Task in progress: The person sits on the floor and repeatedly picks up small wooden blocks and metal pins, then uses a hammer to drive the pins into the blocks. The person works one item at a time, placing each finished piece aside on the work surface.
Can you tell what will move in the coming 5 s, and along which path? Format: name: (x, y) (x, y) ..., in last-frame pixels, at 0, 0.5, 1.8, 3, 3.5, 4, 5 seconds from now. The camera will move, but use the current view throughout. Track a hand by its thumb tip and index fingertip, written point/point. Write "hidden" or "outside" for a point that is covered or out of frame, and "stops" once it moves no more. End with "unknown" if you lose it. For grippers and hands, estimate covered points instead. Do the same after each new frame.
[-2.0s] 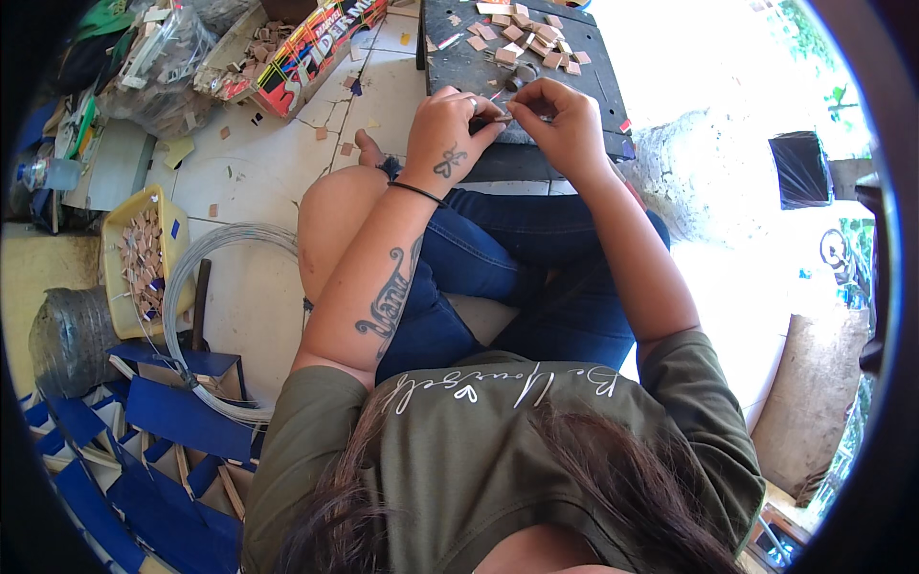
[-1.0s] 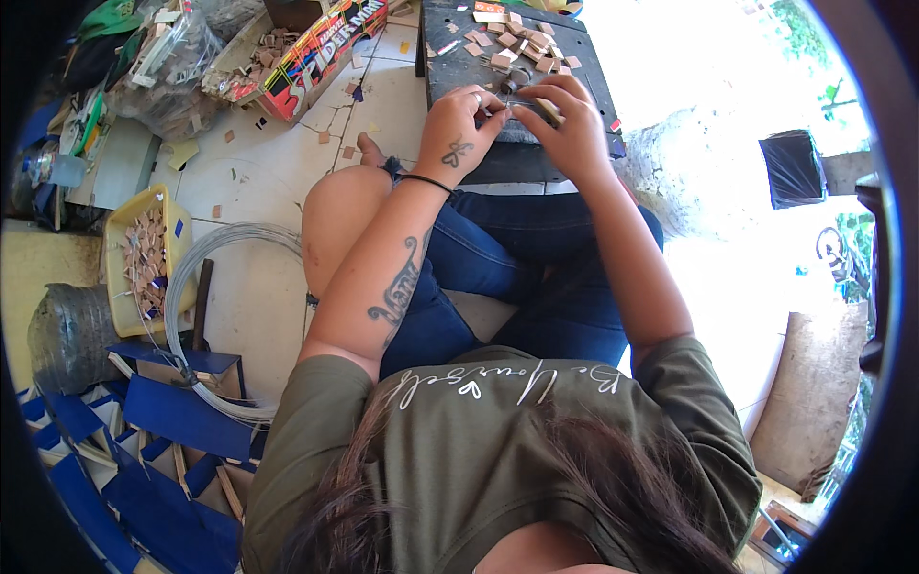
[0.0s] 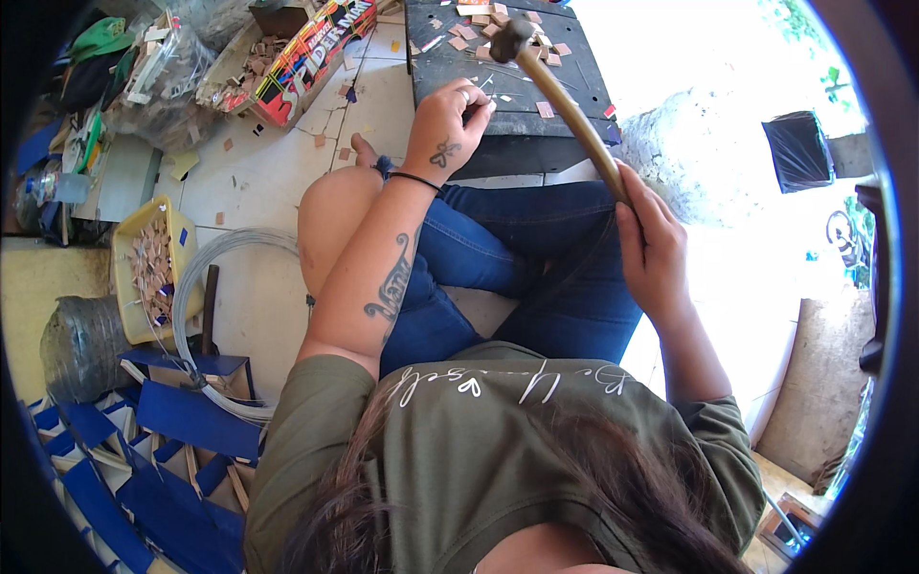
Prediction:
wooden-handled hammer: (577, 123) (570, 132) (531, 74) stops
thin metal pin: hidden hidden hidden (530, 114) (512, 106) (513, 108) (511, 91)
left hand: (489, 106)/(483, 106) (490, 107)/(482, 108) (246, 115)/(232, 92) (509, 117)/(498, 112) (504, 117)/(498, 109) (505, 118)/(497, 110) (513, 105)/(508, 98)
right hand: (618, 205)/(613, 163) (609, 204)/(605, 163) (583, 70)/(590, 65) (543, 100)/(544, 99) (521, 99)/(527, 94) unknown

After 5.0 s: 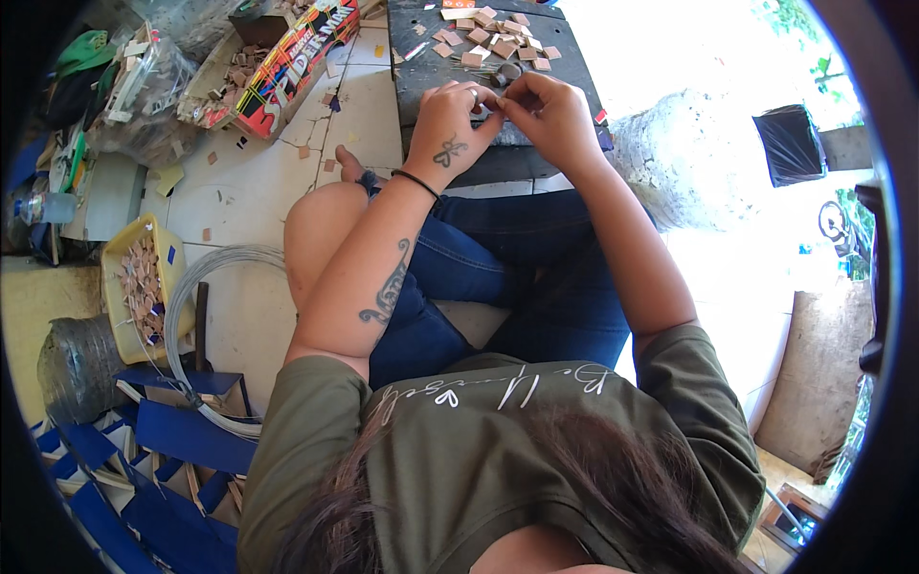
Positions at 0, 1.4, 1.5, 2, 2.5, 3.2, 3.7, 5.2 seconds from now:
wooden-handled hammer: (511, 77) (595, 142) (586, 145) (593, 141) (594, 144) (557, 173) (559, 172) (578, 156)
small wooden block: (487, 103) (486, 105) (485, 106) (485, 106) (476, 116) (462, 129) (462, 128) hidden
thin metal pin: (498, 99) (496, 92) (493, 93) (494, 94) (501, 107) (484, 129) (484, 129) hidden
left hand: (501, 113)/(495, 106) (500, 112)/(493, 115) (500, 112)/(493, 115) (500, 112)/(493, 112) (494, 122)/(491, 117) (468, 137)/(462, 129) (467, 137)/(460, 130) (504, 116)/(494, 117)
right hand: (505, 105)/(512, 98) (627, 217)/(625, 174) (623, 218)/(621, 175) (623, 212)/(619, 170) (620, 218)/(620, 182) (585, 235)/(582, 191) (586, 235)/(584, 192) (620, 228)/(621, 179)

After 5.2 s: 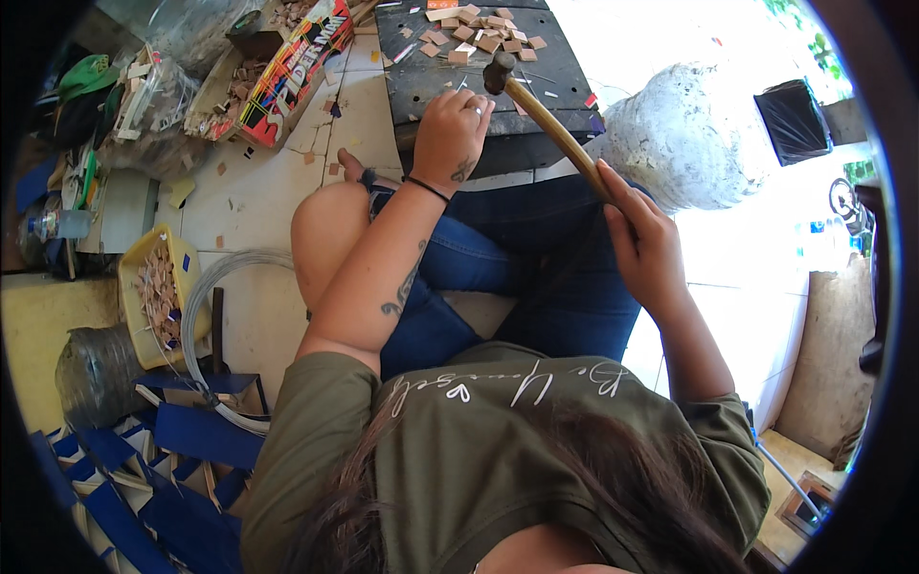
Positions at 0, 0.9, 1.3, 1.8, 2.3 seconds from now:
wooden-handled hammer: (561, 138) (604, 98) (578, 87) (549, 36) (549, 36)
left hand: (493, 108)/(484, 110) (492, 107)/(485, 109) (245, 167)/(243, 168) (218, 165)/(199, 147) (461, 71)/(459, 63)
right hand: (613, 207)/(607, 157) (621, 162)/(623, 119) (579, 113)/(590, 88) (532, 74)/(535, 71) (553, 94)/(551, 84)

